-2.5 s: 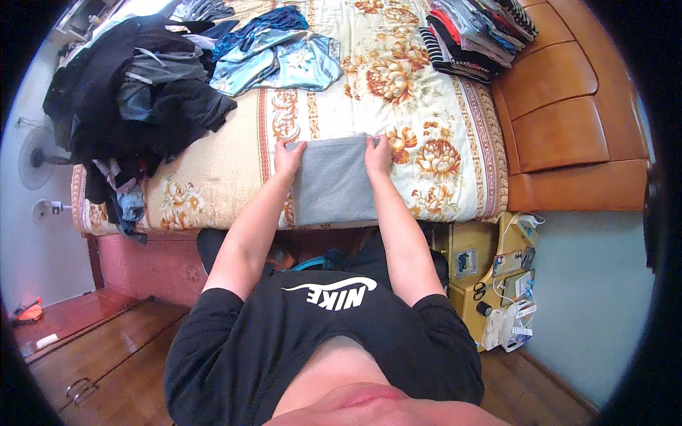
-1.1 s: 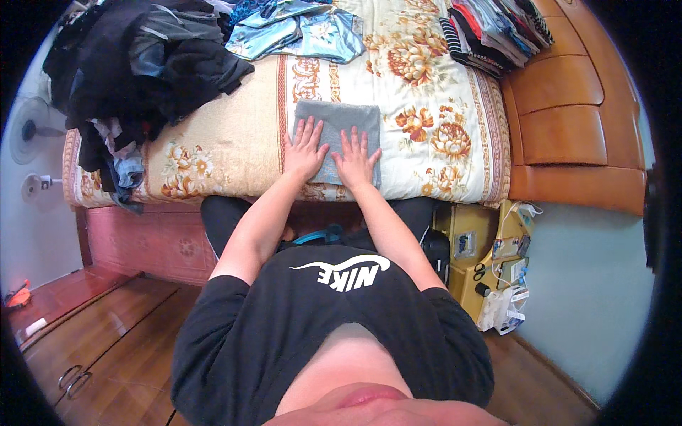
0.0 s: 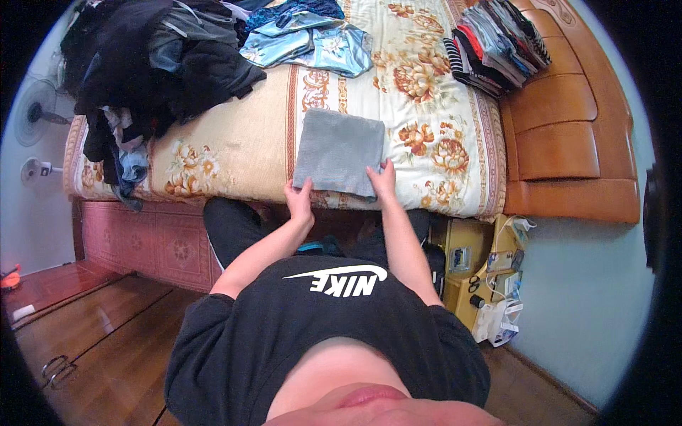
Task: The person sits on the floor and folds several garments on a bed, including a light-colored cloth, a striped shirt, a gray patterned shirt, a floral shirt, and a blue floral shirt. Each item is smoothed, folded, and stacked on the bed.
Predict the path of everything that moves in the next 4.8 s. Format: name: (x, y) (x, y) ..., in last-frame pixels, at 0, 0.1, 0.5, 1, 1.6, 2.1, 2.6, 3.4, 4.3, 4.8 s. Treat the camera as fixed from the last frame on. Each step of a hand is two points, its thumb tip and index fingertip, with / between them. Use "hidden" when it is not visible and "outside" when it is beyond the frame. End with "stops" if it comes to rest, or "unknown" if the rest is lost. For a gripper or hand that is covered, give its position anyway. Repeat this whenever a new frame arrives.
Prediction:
folded gray garment: (340, 152) (346, 150) (334, 151) (385, 85) (525, 48) (525, 41) (531, 26) stops
light blue floral satin shirt: (309, 47) (309, 47) (309, 47) (309, 47) (309, 47) (309, 47) (309, 47) (323, 117) (313, 137) (317, 143)
left hand: (308, 179)/(296, 175) (314, 172)/(320, 179) (330, 168)/(324, 161) (370, 52)/(361, 42) (522, 9)/(525, 10) (504, 31)/(501, 26) (320, 66)/(313, 45) (280, 186)/(280, 173) (293, 179)/(303, 170) (256, 169)/(259, 153)
right hand: (367, 170)/(388, 159) (370, 160)/(374, 157) (357, 169)/(358, 161) (431, 159)/(445, 152) (429, 174)/(439, 162) (430, 174)/(441, 161) (440, 176)/(448, 164) (427, 155)/(436, 148) (337, 192)/(339, 184) (378, 128)/(393, 124)

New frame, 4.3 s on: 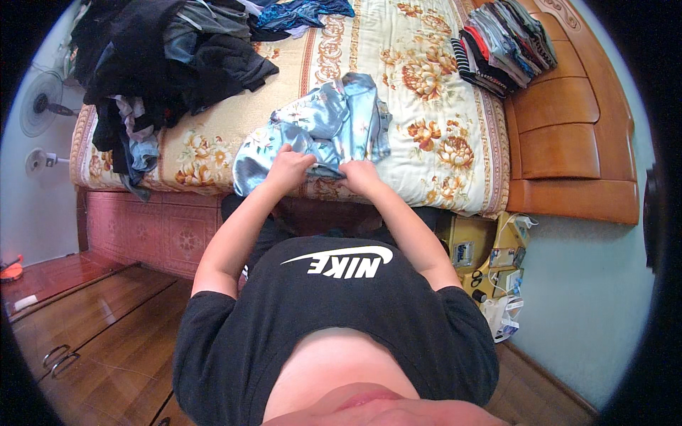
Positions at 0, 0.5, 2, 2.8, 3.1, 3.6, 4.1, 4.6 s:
light blue floral satin shirt: (320, 130) (322, 135) (305, 102) (279, 109) (311, 140) outside (335, 83) (337, 118)
left hand: (301, 170)/(311, 162) (263, 162)/(266, 146) (279, 168)/(284, 157) (187, 152)/(193, 148) (232, 108)/(236, 112) outside (259, 142)/(262, 136) (266, 177)/(268, 172)
right hand: (343, 183)/(346, 176) (383, 122)/(397, 118) (356, 103)/(346, 96) (425, 150)/(428, 149) (410, 156)/(416, 152) outside (414, 151)/(411, 146) (411, 198)/(408, 193)

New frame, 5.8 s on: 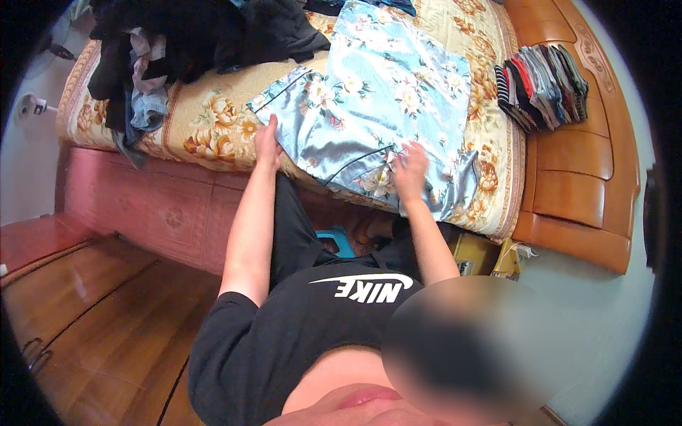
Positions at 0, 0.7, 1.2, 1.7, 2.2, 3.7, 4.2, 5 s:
light blue floral satin shirt: (384, 112) (381, 105) (397, 112) (388, 113) (404, 116) (392, 110) (393, 116) (395, 117)
left hand: (275, 118)/(278, 122) (252, 120)/(269, 109) (345, 157)/(340, 128) (316, 141)/(314, 116) (291, 125)/(276, 109) (300, 133)/(281, 113) (281, 175)/(290, 145) (290, 157)/(306, 147)
right hand: (396, 161)/(405, 148) (327, 134)/(337, 107) (367, 179)/(382, 157) (460, 182)/(458, 186) (476, 194)/(486, 184) (454, 141)/(454, 141) (440, 199)/(447, 183) (438, 206)/(428, 193)

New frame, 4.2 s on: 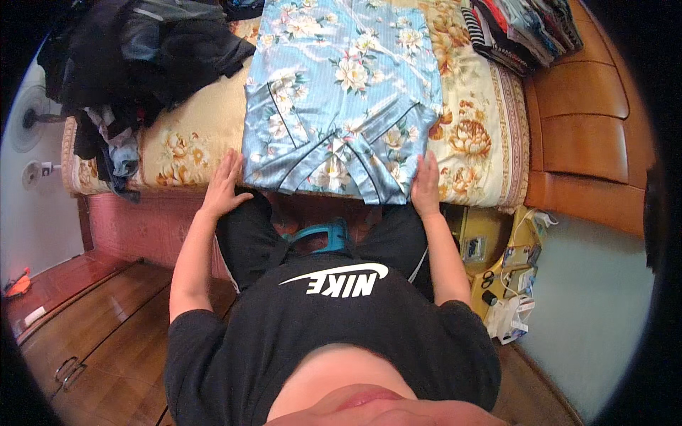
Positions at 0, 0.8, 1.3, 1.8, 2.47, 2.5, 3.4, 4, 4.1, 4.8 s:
left hand: (242, 184)/(241, 155) (245, 166)/(258, 152) (249, 130)/(259, 127) (263, 96)/(266, 96) (247, 111)/(244, 112) (246, 110)/(242, 110) (240, 122)/(228, 107) (242, 122)/(228, 107) (243, 123)/(229, 108) (262, 108)/(243, 93)
right hand: (420, 175)/(421, 155) (419, 184)/(402, 171) (420, 157)/(413, 154) (416, 116)/(414, 125) (418, 134)/(425, 130) (417, 134)/(425, 130) (429, 63)/(419, 68) (440, 78)/(438, 73) (440, 101)/(442, 94) (400, 110)/(416, 97)

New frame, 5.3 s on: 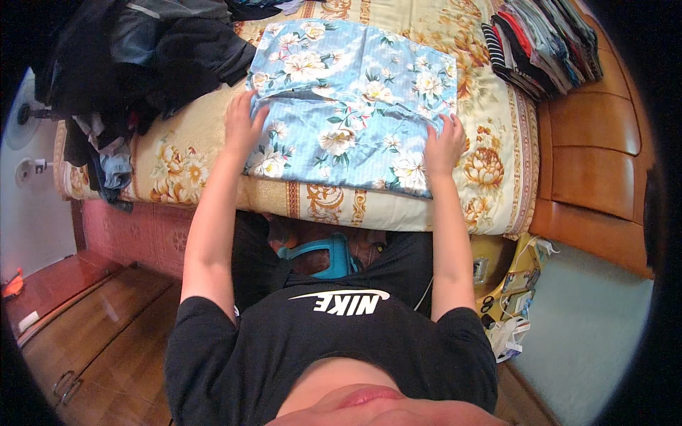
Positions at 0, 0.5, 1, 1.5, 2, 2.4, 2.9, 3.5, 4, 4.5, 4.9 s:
light blue floral satin shirt: (352, 106) (353, 105) (348, 145) (349, 120) (350, 118) (347, 114) (344, 117) (345, 108) (390, 111) (401, 123) (399, 120)
left hand: (267, 111)/(255, 92) (261, 162)/(273, 147) (230, 195)/(248, 187) (265, 70)/(267, 65) (258, 118)/(235, 111) (251, 107)/(249, 116) (252, 97)/(251, 117) (268, 73)/(277, 60) (435, 126)/(433, 106) (355, 120)/(337, 105) (361, 95)/(345, 103)
right hand: (426, 129)/(439, 119) (430, 187)/(426, 169) (446, 222)/(443, 212) (443, 100)/(438, 102) (451, 153)/(461, 153) (433, 132)/(444, 127) (360, 96)/(374, 75) (334, 139)/(350, 116) (436, 91)/(422, 94) (443, 128)/(449, 122) (449, 125)/(459, 130)

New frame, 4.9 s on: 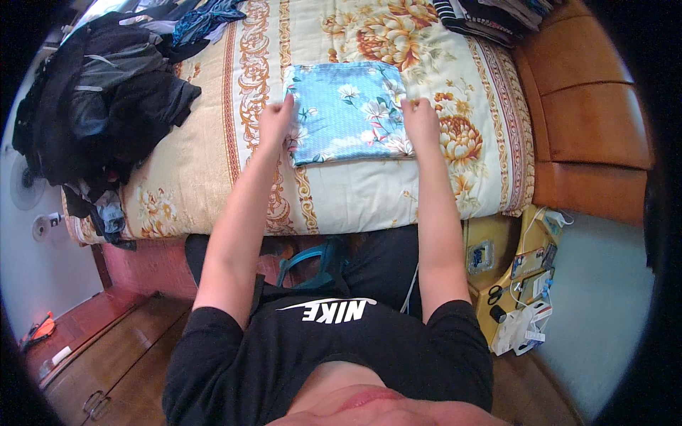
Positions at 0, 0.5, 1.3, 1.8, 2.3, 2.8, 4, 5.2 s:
light blue floral satin shirt: (348, 113) (348, 117) (334, 140) (339, 141) (336, 146) (335, 143) hidden hidden
dark blue patterned garment: (205, 19) (205, 19) (205, 19) (205, 19) (205, 19) (205, 19) (205, 19) (252, 41)
left hand: (296, 100)/(288, 112) (295, 72)/(296, 82) (280, 178)/(281, 175) (322, 137)/(305, 111) (277, 178)/(269, 170) (341, 165)/(340, 160) unknown
right hand: (402, 102)/(419, 104) (381, 69)/(392, 77) (392, 182)/(389, 178) (336, 137)/(353, 111) (375, 167)/(407, 149) (370, 169)/(373, 147) (433, 154)/(449, 137) (455, 150)/(467, 135)

